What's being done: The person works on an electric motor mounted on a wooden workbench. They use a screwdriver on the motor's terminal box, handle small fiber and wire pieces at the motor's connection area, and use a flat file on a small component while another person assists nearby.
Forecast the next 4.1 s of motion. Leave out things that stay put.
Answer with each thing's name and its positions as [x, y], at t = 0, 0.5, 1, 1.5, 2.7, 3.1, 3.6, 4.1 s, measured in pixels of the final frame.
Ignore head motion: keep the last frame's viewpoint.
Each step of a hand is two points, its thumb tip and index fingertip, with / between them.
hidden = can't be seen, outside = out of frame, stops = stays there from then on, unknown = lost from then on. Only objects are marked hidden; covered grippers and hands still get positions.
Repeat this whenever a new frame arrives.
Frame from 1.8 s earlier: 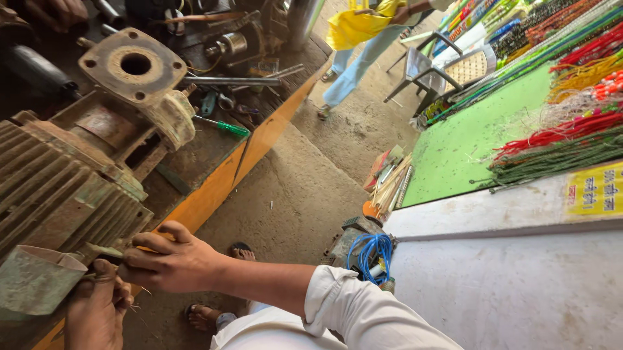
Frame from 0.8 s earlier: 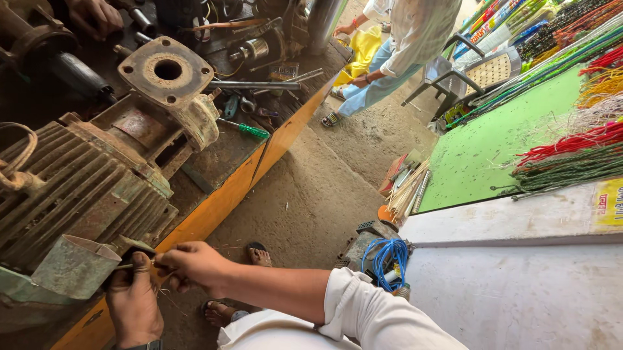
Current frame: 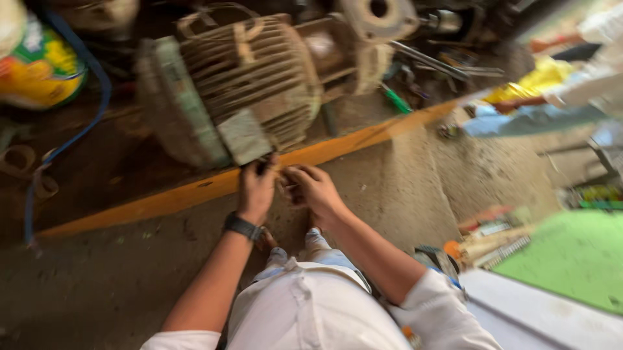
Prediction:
motor lead wires with copper ends: [274, 167] [276, 165] [274, 162] [261, 152] [277, 155] [280, 162] stops
left hand: [274, 156]/[277, 164] [279, 154]/[283, 162] [276, 149]/[276, 153] [273, 143]/[269, 151] [279, 146]/[285, 153] [283, 150]/[290, 155] [285, 151]/[292, 159] [286, 150]/[291, 161]
right hand: [291, 170]/[286, 169] [291, 169]/[289, 166] [299, 174]/[288, 165] [297, 156]/[291, 146] [292, 166]/[291, 165] [302, 175]/[296, 163] [307, 171]/[304, 157] [310, 173]/[307, 162]

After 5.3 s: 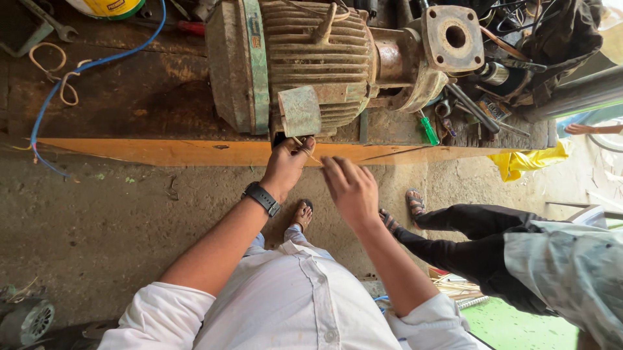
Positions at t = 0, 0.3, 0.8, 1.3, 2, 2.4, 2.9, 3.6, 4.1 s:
motor lead wires with copper ends: [308, 152] [307, 153] [307, 153] [305, 152] [292, 154] [284, 153] [289, 145] [297, 150] [303, 156]
left hand: [311, 141]/[314, 147] [311, 142]/[313, 148] [310, 142]/[310, 150] [310, 142]/[310, 152] [300, 148]/[300, 158] [258, 154]/[249, 152] [301, 157]/[302, 162] [302, 149]/[306, 156] [305, 148]/[309, 153]
right hand: [330, 172]/[331, 159] [326, 164]/[318, 171] [325, 171]/[325, 167] [322, 171]/[323, 166] [313, 177]/[312, 179] [315, 177]/[313, 172] [330, 175]/[324, 179] [312, 169]/[316, 160] [319, 178]/[318, 172]

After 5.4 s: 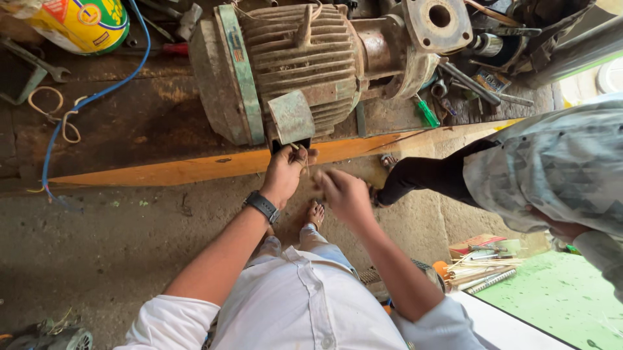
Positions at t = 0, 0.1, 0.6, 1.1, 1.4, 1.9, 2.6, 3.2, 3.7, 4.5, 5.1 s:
right hand: [317, 179]/[317, 171] [321, 182]/[321, 171] [319, 169]/[318, 166] [310, 168]/[307, 170] [325, 179]/[323, 168] [324, 171]/[322, 156] [321, 169]/[315, 169] [314, 176]/[315, 167] [318, 167]/[316, 167] [325, 177]/[324, 168] [328, 184]/[325, 170]

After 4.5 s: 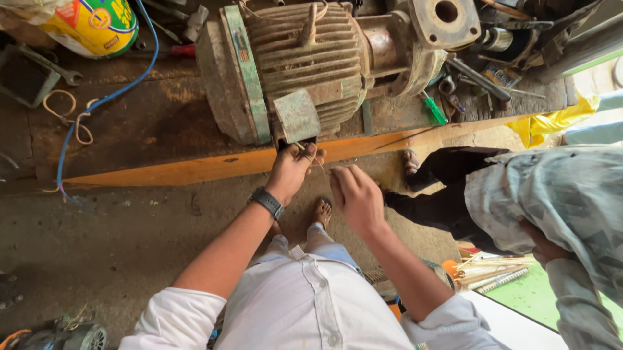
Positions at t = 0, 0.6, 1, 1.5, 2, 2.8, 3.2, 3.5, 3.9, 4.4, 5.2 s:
right hand: [332, 175]/[330, 166] [334, 183]/[332, 169] [324, 180]/[326, 169] [324, 169]/[327, 158] [336, 186]/[335, 179] [329, 172]/[326, 160] [337, 190]/[334, 179] [327, 176]/[325, 161] [336, 180]/[336, 172] [336, 179]/[329, 161] [341, 188]/[338, 164]

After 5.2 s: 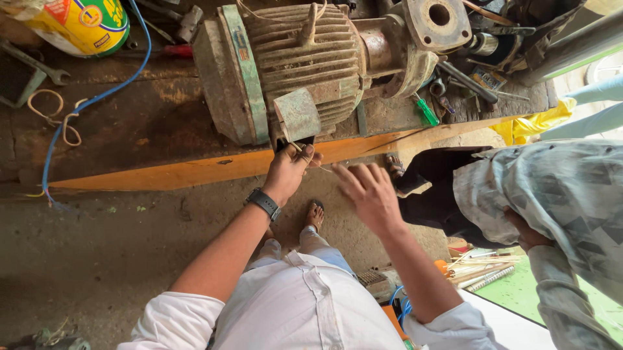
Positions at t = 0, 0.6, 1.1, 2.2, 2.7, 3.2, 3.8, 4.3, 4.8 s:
motor lead wires with copper ends: [307, 156] [305, 154] [304, 156] [304, 154] [306, 155] [305, 154] [283, 154] [278, 154] [289, 154]
left hand: [311, 147]/[312, 157] [311, 148]/[312, 157] [310, 150]/[313, 161] [311, 148]/[312, 158] [311, 148]/[314, 157] [310, 149]/[312, 158] [290, 163]/[292, 170] [260, 179]/[253, 177] [291, 171]/[280, 162]
right hand: [338, 189]/[335, 165] [335, 188]/[323, 169] [325, 177]/[324, 169] [333, 178]/[321, 156] [324, 178]/[322, 172] [325, 178]/[323, 163] [340, 189]/[341, 185] [290, 174]/[290, 170] [310, 158]/[307, 160]

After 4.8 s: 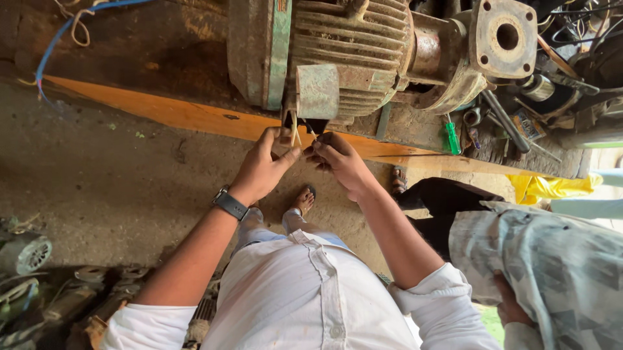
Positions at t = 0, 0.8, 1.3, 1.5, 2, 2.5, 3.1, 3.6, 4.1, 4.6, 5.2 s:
motor lead wires with copper ends: [299, 133] [295, 118] [308, 127] [309, 129] [306, 137] [307, 138] [307, 133] [307, 134] [307, 131] [307, 135] [305, 140]
left hand: [295, 151]/[287, 138] [311, 141]/[305, 137] [310, 127]/[310, 132] [311, 130]/[313, 136] [309, 137]/[311, 142] [311, 137]/[311, 140] [307, 144]/[306, 143] [304, 142]/[305, 144] [309, 139]/[307, 142] [312, 132]/[312, 144] [315, 132]/[315, 143]
right hand: [319, 144]/[315, 146] [317, 145]/[313, 141] [323, 154]/[324, 140] [327, 140]/[318, 141] [330, 167]/[332, 157] [321, 154]/[313, 154] [330, 160]/[321, 142] [325, 157]/[319, 146] [328, 154]/[317, 140] [319, 164]/[318, 143] [327, 165]/[336, 150]

